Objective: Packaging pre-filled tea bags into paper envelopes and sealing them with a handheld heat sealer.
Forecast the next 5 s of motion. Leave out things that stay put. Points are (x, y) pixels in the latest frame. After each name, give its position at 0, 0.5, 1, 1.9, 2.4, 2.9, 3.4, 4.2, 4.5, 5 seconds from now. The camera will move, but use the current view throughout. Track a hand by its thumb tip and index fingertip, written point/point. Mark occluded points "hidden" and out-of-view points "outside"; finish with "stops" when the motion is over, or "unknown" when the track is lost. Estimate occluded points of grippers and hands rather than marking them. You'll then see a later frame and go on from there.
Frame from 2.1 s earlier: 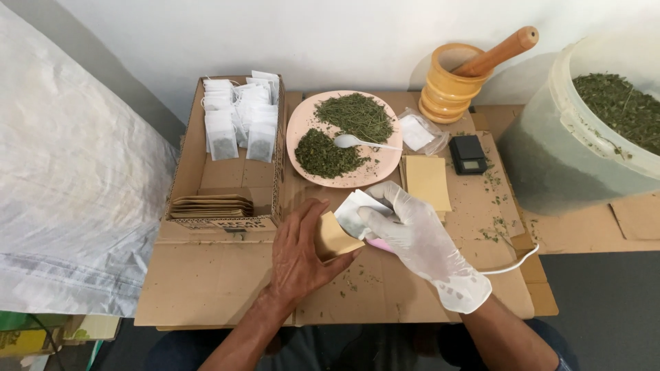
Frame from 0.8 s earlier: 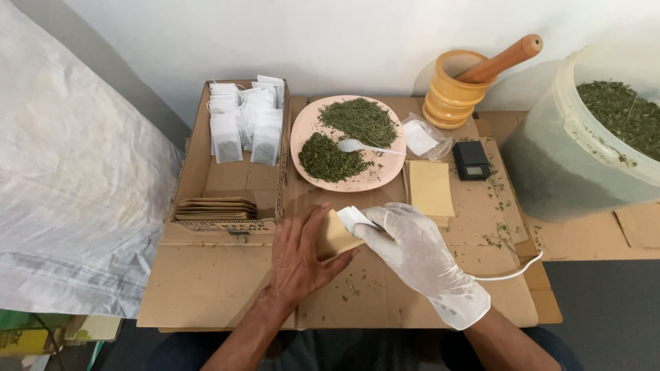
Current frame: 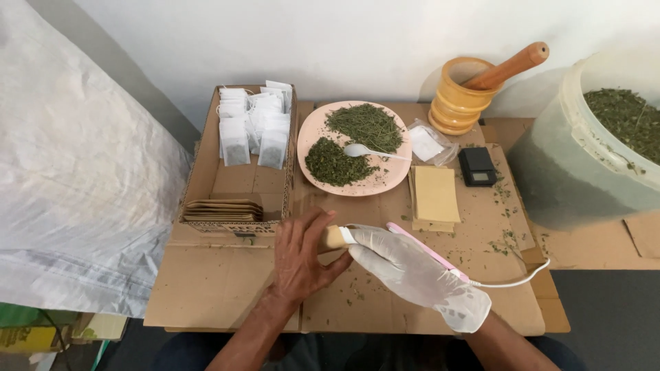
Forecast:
brown paper envelope: (331, 238) (338, 239) (351, 220) (351, 237) (347, 238) (351, 245) (345, 244) (335, 238) (348, 238) (340, 233)
left hand: (354, 249)/(332, 212) (354, 249)/(340, 215) (316, 224)/(322, 200) (308, 234)/(322, 219) (300, 231)/(324, 227) (306, 241)/(334, 234) (302, 241)/(313, 264) (318, 243)/(332, 233) (337, 256)/(338, 250) (334, 248)/(331, 230)
right hand: (355, 247)/(327, 237) (332, 258)/(324, 248) (377, 228)/(363, 231) (360, 256)/(330, 239) (362, 259)/(335, 249) (364, 278)/(341, 246) (362, 280)/(335, 244) (363, 252)/(341, 233) (374, 243)/(367, 237) (386, 241)/(373, 225)

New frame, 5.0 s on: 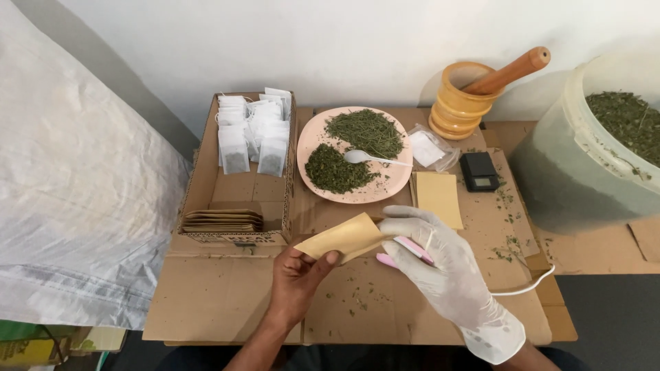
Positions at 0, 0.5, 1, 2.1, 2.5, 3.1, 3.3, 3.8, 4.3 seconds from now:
brown paper envelope: (341, 240) (345, 244) (351, 267) (348, 288) (345, 296) (337, 298) (348, 289) (350, 286) (343, 299)
left hand: (336, 255)/(333, 238) (342, 264)/(336, 234) (332, 263)/(335, 236) (334, 257)/(334, 244) (327, 257)/(329, 248) (313, 264)/(327, 264) (325, 269)/(332, 268) (329, 269)/(321, 247) (318, 266)/(327, 265)
right hand: (389, 249)/(376, 233) (376, 254)/(374, 220) (373, 255)/(379, 251) (357, 256)/(343, 245) (362, 266)/(341, 248) (360, 268)/(344, 260) (366, 253)/(346, 238) (362, 264)/(342, 247) (356, 274)/(337, 267)

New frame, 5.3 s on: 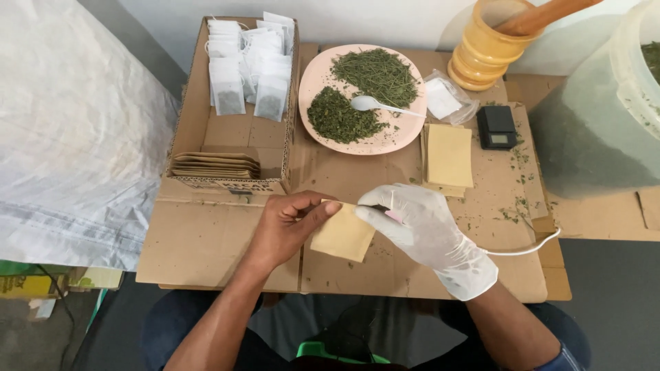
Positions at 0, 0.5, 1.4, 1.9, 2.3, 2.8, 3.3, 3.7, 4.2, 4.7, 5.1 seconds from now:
brown paper envelope: (344, 232) (344, 236) (335, 193) (328, 189) (338, 197) (349, 214) (351, 212) (354, 214) (349, 230) hidden hidden
pink handheld heat sealer: (397, 214) (397, 214) (397, 214) (424, 224) (444, 204) (409, 197) (409, 190) (404, 190) (388, 204) (391, 199) (396, 193)
left hand: (336, 208)/(340, 206) (343, 210)/(347, 191) (334, 201)/(333, 195) (333, 199)/(330, 184) (343, 213)/(344, 195) (356, 231)/(359, 210) (358, 227)/(361, 210) (346, 215)/(341, 180) (345, 215)/(346, 189) (344, 212)/(349, 187) (345, 202)/(351, 179)
right hand: (361, 207)/(356, 210) (366, 192)/(357, 193) (387, 191)/(399, 168) (407, 234)/(422, 207) (414, 219)/(423, 178) (385, 216)/(387, 181) (383, 209)/(382, 187) (378, 208)/(380, 189) (373, 218)/(372, 200) (375, 213)/(374, 195) (377, 208)/(376, 188)

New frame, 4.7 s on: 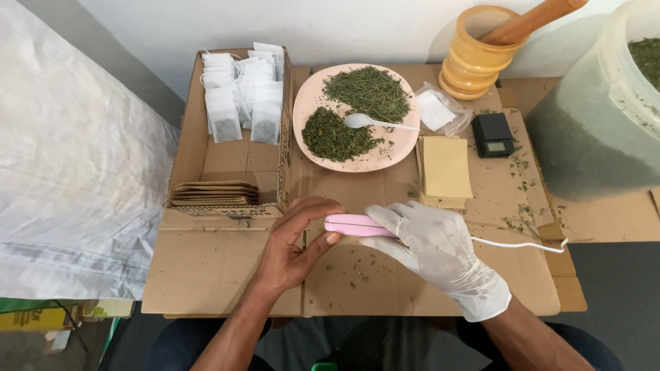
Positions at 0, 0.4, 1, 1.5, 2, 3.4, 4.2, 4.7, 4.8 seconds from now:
brown paper envelope: hidden hidden hidden hidden hidden (353, 200) (368, 198) (360, 193) (358, 192)
pink handheld heat sealer: (372, 226) (374, 218) (388, 213) (386, 200) (384, 197) (391, 199) (396, 189) (385, 180) (384, 177)
left hand: (338, 233)/(341, 209) (338, 224)/(343, 200) (345, 219)/(354, 201) (345, 208)/(351, 185) (346, 213)/(341, 154) (346, 212)/(351, 195) (338, 195)/(354, 198) (330, 194)/(346, 195) (329, 192)/(345, 193)
right hand: (370, 233)/(368, 215) (372, 227)/(370, 207) (375, 221)/(383, 201) (381, 208)/(382, 177) (389, 207)/(385, 183) (393, 209)/(387, 192) (397, 194)/(391, 193) (385, 190)/(385, 180) (386, 187)/(391, 171)

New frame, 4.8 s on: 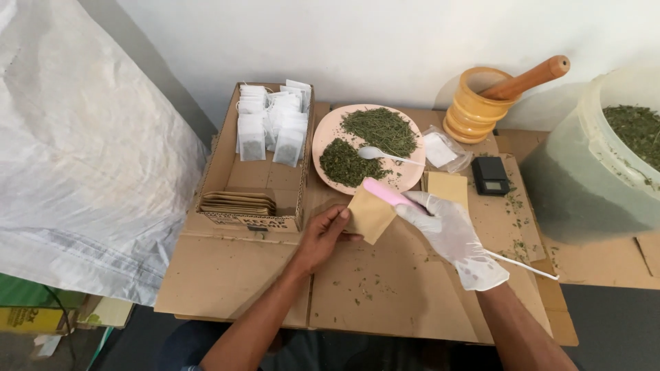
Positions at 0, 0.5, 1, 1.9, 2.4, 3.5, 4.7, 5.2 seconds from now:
brown paper envelope: (370, 213) (369, 209) (369, 180) (367, 183) (369, 184) (372, 185) (384, 198) (386, 201)
pink handheld heat sealer: (397, 199) (392, 194) (401, 169) (397, 175) (403, 175) (401, 172) (406, 198) (434, 205)
left hand: (344, 211)/(358, 214) (345, 204)/(358, 201) (347, 176)/(360, 176) (344, 173)/(356, 174) (345, 174)/(356, 175) (347, 177)/(356, 173) (360, 192)/(368, 184) (366, 193)/(371, 184)
right hand: (398, 209)/(402, 196) (395, 204)/(401, 185) (393, 177)/(401, 157) (391, 187)/(401, 167) (391, 187)/(402, 168) (393, 186)/(404, 170) (409, 198)/(408, 195) (410, 201)/(410, 196)

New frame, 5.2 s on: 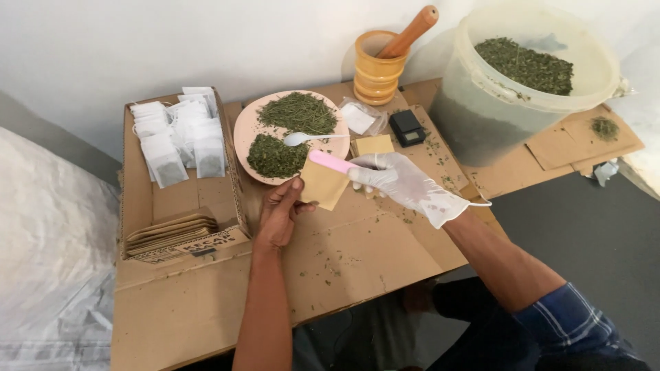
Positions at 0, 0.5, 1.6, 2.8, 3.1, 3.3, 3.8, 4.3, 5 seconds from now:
brown paper envelope: (323, 182) (314, 175) (298, 170) (302, 153) (320, 160) (313, 167) (275, 173) (167, 195) (175, 213)
pink handheld heat sealer: (345, 168) (393, 165) (432, 180) (389, 176) stops
left hand: (301, 181)/(304, 171) (291, 177)/(296, 171) (279, 174)/(283, 176) (275, 175)/(273, 157) (287, 168)/(289, 146) (304, 171)/(304, 153) (258, 167)/(259, 162) (142, 188)/(147, 183) (156, 218)/(160, 215)
right hand: (342, 175)/(341, 170) (388, 174)/(397, 150) (421, 192)/(441, 174) (325, 159)/(330, 152) (336, 153)/(333, 146) (320, 167)/(322, 161) (301, 165)/(291, 145) (354, 181)/(348, 173) (350, 203)/(344, 197)

